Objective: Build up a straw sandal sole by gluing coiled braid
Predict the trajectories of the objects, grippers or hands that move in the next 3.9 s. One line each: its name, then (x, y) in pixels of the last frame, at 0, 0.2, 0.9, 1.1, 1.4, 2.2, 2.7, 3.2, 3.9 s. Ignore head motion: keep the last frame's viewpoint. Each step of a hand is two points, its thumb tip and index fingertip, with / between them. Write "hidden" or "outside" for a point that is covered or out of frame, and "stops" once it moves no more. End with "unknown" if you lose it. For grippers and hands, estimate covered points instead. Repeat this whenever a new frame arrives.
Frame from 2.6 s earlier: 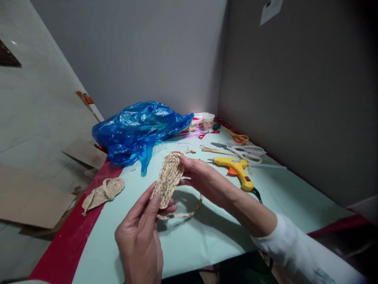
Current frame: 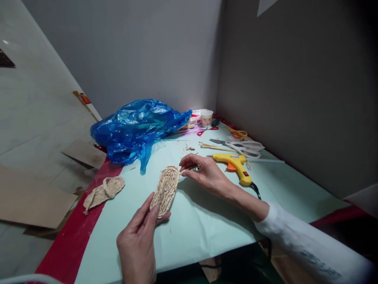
coiled straw sandal sole with braid tail: (165, 191) (165, 191) (152, 185) (155, 184) (155, 176) (202, 152) (204, 157) (198, 172) (178, 169)
left hand: (158, 201)/(151, 194) (158, 202)/(151, 194) (142, 196)/(141, 190) (143, 195)/(142, 188) (142, 186)/(140, 179) (191, 162)/(193, 154) (202, 185)/(192, 147) (180, 174)/(190, 151) (172, 176)/(178, 168)
right hand: (183, 172)/(180, 168) (180, 173)/(179, 169) (180, 187)/(178, 178) (180, 193)/(177, 183) (179, 203)/(175, 192) (206, 138)/(196, 134) (197, 136)/(187, 136) (178, 163)/(164, 156) (202, 151)/(197, 146)

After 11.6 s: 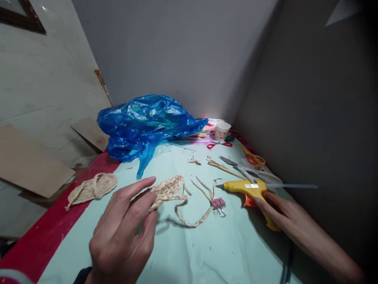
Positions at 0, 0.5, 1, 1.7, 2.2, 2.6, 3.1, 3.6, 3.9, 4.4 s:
coiled straw sandal sole with braid tail: (164, 192) (159, 201) (149, 209) (156, 218) (162, 223) (160, 220) (162, 218) (169, 209) (171, 219) (167, 200)
left hand: (148, 201)/(160, 197) (142, 209)/(152, 204) (138, 209)/(146, 208) (150, 218)/(151, 214) (148, 222)/(166, 207) (147, 219)/(164, 204) (147, 218)/(157, 202) (160, 212)/(166, 194) (162, 209)/(157, 182) (171, 216)/(169, 198)
right hand: (253, 199)/(257, 207) (179, 218)/(176, 217) (190, 209)/(190, 220) (193, 200)/(195, 216) (193, 199)/(198, 216) (192, 212)/(200, 229) (191, 217)/(189, 229) (192, 215)/(187, 219) (197, 236)/(185, 229) (192, 226)/(179, 219)

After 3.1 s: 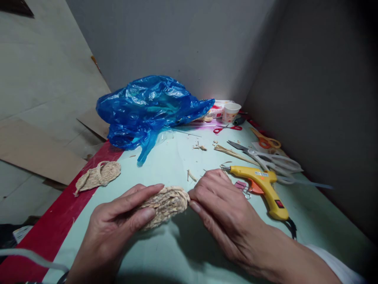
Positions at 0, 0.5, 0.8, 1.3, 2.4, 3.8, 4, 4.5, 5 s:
coiled straw sandal sole with braid tail: (164, 205) (170, 196) (173, 206) (168, 186) (212, 184) (216, 173) (214, 174) (209, 179) (205, 179)
left hand: (150, 204)/(158, 188) (161, 199)/(166, 180) (164, 196)/(157, 168) (172, 204)/(170, 185) (190, 192)/(184, 188) (186, 187)/(182, 174) (181, 186)/(173, 173) (193, 190)/(180, 176) (183, 189)/(186, 181)
right hand: (195, 204)/(193, 216) (195, 202)/(191, 206) (202, 224)/(188, 218) (196, 213)/(181, 206) (207, 184)/(203, 178) (211, 174)/(209, 162) (209, 174)/(205, 167) (209, 179)/(202, 171) (202, 180)/(197, 172)

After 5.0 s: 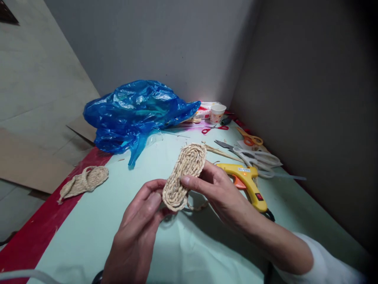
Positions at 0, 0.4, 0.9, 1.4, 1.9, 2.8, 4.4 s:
coiled straw sandal sole with braid tail: (184, 177) (179, 184) (155, 182) (158, 185) (162, 184) (161, 193) (176, 173)
left hand: (162, 188)/(168, 180) (179, 196)/(175, 179) (151, 191)/(148, 182) (157, 197)/(153, 182) (162, 194)/(156, 186) (164, 205)/(155, 194) (140, 193)/(133, 221)
right hand: (179, 178)/(178, 170) (173, 189)/(172, 183) (166, 207)/(164, 210) (174, 196)/(174, 202) (184, 185)/(179, 190) (174, 195)/(166, 187) (187, 174)/(184, 172)

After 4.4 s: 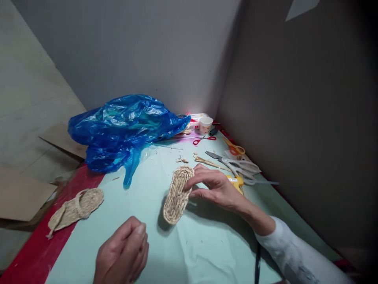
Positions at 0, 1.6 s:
coiled straw sandal sole with braid tail: (178, 194) (169, 205)
left hand: (147, 218)/(141, 246) (156, 255)/(175, 227)
right hand: (189, 196)/(186, 192) (184, 211)/(172, 212)

